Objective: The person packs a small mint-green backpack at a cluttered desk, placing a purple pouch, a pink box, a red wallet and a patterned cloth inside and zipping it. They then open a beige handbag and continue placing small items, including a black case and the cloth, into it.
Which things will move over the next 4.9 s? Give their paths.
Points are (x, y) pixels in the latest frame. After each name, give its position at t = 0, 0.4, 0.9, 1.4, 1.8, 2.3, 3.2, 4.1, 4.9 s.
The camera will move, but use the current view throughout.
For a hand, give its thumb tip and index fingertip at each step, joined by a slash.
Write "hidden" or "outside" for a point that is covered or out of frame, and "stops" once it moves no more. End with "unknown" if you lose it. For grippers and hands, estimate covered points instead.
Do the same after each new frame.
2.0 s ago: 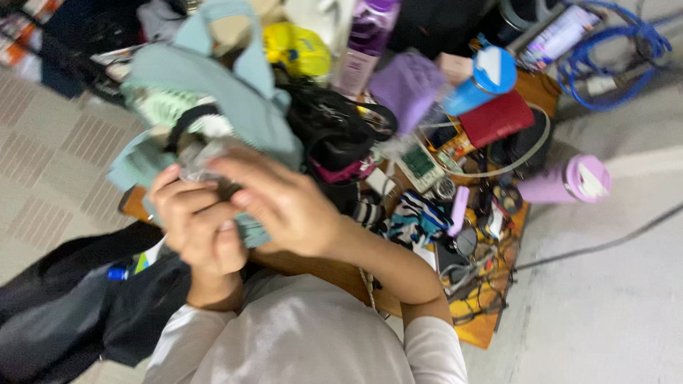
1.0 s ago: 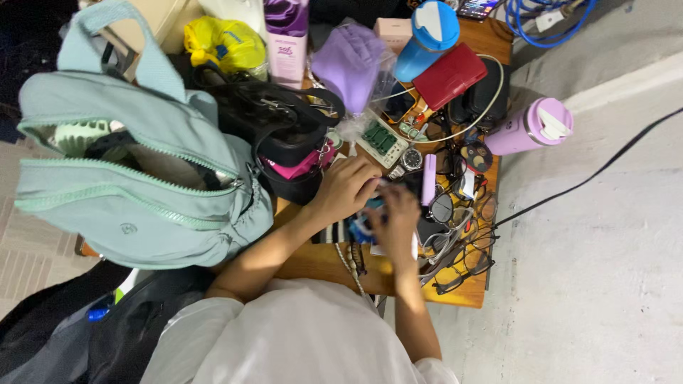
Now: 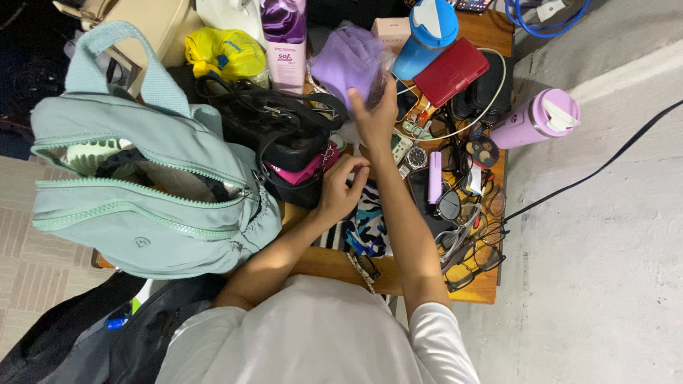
purple pouch in clear plastic bag: (349, 66) (407, 115) (404, 176) (404, 203) (398, 201) (399, 190) (379, 182) (387, 178) (390, 189)
left hand: (366, 167)/(366, 163) (379, 174)/(373, 148) (384, 185)/(370, 141) (363, 167)/(379, 155) (348, 158)/(375, 115) (376, 175)/(381, 169) (354, 171)/(365, 166) (356, 193)/(363, 184) (373, 330)/(398, 281)
right hand: (352, 87)/(380, 71) (427, 150)/(438, 128) (391, 212)/(447, 191) (439, 203)/(489, 185) (429, 175)/(437, 167) (481, 164)/(492, 168) (463, 169)/(497, 138) (407, 204)/(411, 198) (472, 316)/(475, 319)

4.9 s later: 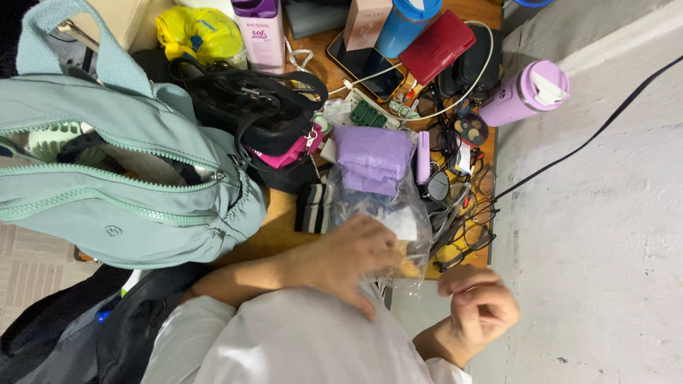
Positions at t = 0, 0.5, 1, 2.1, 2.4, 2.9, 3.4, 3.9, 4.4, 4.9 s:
purple pouch in clear plastic bag: (374, 169) (372, 168) (370, 167) (374, 164) (376, 165) (371, 177) (378, 181) (379, 174) (381, 189) (371, 177)
left hand: (365, 311)/(389, 263) (364, 264)/(374, 254) (343, 243)/(353, 234) (380, 271)/(391, 256) (352, 202)/(366, 170) (352, 226)/(356, 207) (340, 165)/(339, 175) (362, 152)/(341, 126) (359, 177)/(362, 158) (344, 181)/(344, 170)
right hand: (462, 294)/(466, 297) (409, 305)/(405, 302) (373, 291)/(364, 285) (354, 201)/(369, 165) (357, 211)/(373, 174) (433, 251)/(433, 214) (420, 194)/(414, 187) (404, 175)/(422, 162) (418, 182)/(421, 170) (388, 205)/(394, 201)

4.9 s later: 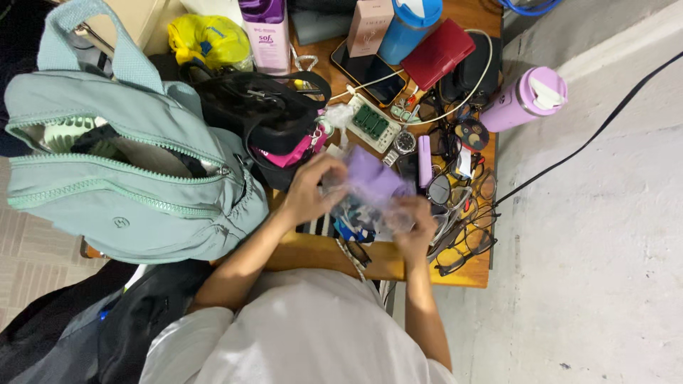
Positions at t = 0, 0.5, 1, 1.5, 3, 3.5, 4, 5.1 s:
purple pouch in clear plastic bag: (374, 181) (374, 188) (376, 188) (376, 194) (340, 201) (358, 205) (357, 173) outside
blue, black and white patterned cloth: (356, 222) (356, 222) (356, 222) (356, 222) (364, 174) (382, 177) (386, 201) (370, 183)
left hand: (346, 185)/(347, 174) (356, 177)/(340, 154) (353, 170)/(354, 136) (357, 201)/(346, 198) (342, 186)/(353, 183) (356, 205)/(363, 196) (359, 187)/(353, 170) (116, 325)/(87, 307)
right hand: (390, 209)/(396, 205) (401, 194)/(412, 195) (392, 202)/(428, 177) (384, 209)/(407, 187) (367, 189)/(378, 159) (401, 186)/(395, 152) (396, 195)/(399, 179) (387, 152)/(388, 147)

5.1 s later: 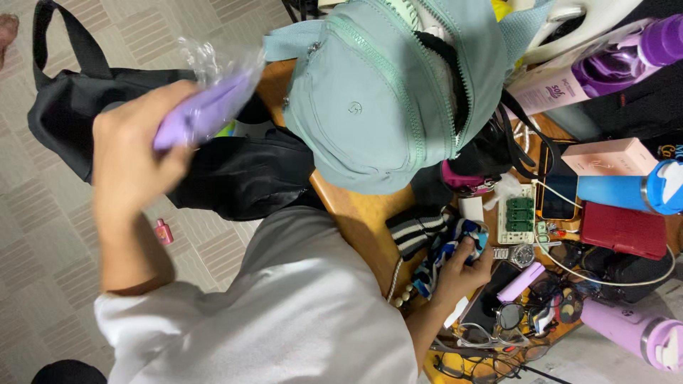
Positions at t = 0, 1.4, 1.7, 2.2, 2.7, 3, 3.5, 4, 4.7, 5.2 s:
purple pouch in clear plastic bag: (208, 109) (221, 120) (241, 138) stops
blue, black and white patterned cloth: (450, 251) (420, 253) (419, 250) (414, 257) (416, 246) (410, 240) (488, 281) (484, 282) (448, 270) (435, 262)
pink box: (608, 158) (608, 158) (608, 158) (608, 158) (605, 156) (602, 155) hidden hidden (528, 263) (541, 258)
left hand: (199, 136)/(197, 101) (202, 132)/(184, 100) (187, 110)/(171, 92) (452, 242)/(461, 236) (592, 162)/(604, 105) (590, 164)/(576, 131) (472, 265)/(486, 263) (469, 278)/(495, 272) (499, 246)/(506, 241) (491, 259)/(519, 226)
right hand: (470, 238)/(473, 235) (432, 240)/(442, 236) (429, 239)/(438, 235) (422, 235)/(436, 231) (422, 231)/(431, 227) (419, 236)/(427, 230) (489, 289)/(520, 282) (505, 298)/(508, 277) (460, 277)/(488, 264) (467, 264)/(489, 252)

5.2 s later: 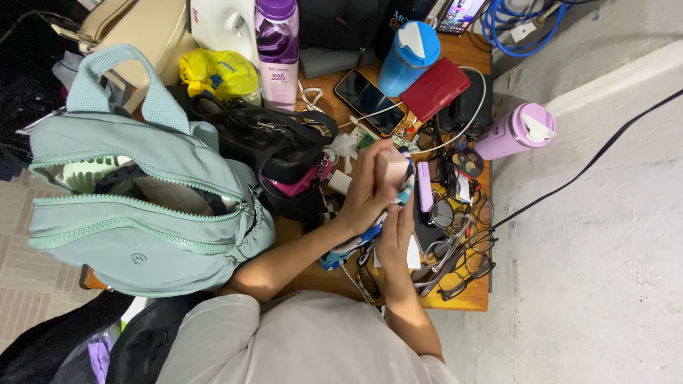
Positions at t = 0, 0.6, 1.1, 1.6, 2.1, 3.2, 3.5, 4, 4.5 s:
blue, black and white patterned cloth: (379, 221) (376, 212) (390, 221) (373, 233) (374, 232) (393, 214) (394, 214) (386, 232) (388, 230)
pink box: (391, 173) (382, 177) (373, 187) (368, 185) (366, 185) (393, 181) (382, 184) (387, 182) (379, 196)
left hand: (392, 188)/(386, 146) (375, 161)/(398, 151) (372, 203)/(377, 166) (386, 211)/(371, 166) (379, 209)/(366, 165) (397, 181)/(411, 160) (389, 206)/(389, 164) (386, 200)/(377, 153) (386, 213)/(375, 176)
right hand: (392, 202)/(398, 175) (379, 218)/(404, 177) (406, 207)/(399, 180) (389, 209)/(383, 194) (394, 210)/(379, 198) (390, 213)/(397, 186) (390, 213)/(390, 181) (394, 205)/(390, 190) (415, 192)/(420, 173)

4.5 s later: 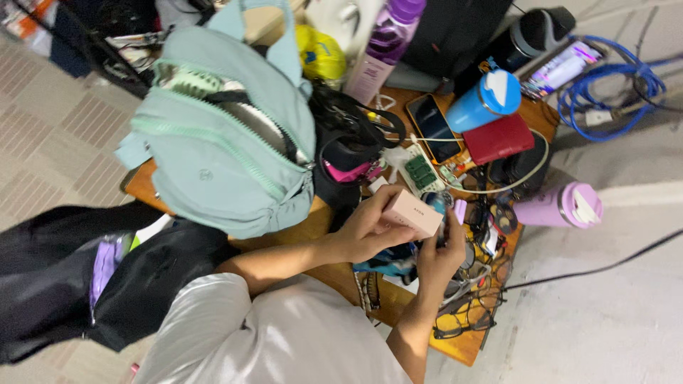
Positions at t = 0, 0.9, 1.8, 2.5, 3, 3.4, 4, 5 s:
mint-green backpack: (226, 133) (226, 133) (248, 134) (247, 139) (246, 133) (245, 139) (221, 129) (221, 129)
blue, black and white patterned cloth: (400, 254) (392, 252) (392, 252) (392, 252) (392, 252) (392, 252) (404, 237) (381, 245)
pink box: (412, 214) (344, 236) (398, 162) hidden hidden hidden hidden hidden
left hand: (409, 234)/(411, 197) (340, 257)/(346, 218) (233, 215)/(235, 211) (241, 166)/(242, 155) (239, 108)/(238, 102) (240, 88)/(235, 84) (384, 211)/(392, 200) (386, 206)/(393, 194)
right hand: (436, 230)/(448, 215) (348, 249)/(355, 217) (439, 177)/(441, 135) (272, 164)/(279, 163) (264, 157)/(279, 139) (375, 139)/(362, 167) (371, 231)/(388, 210) (389, 223)/(406, 215)

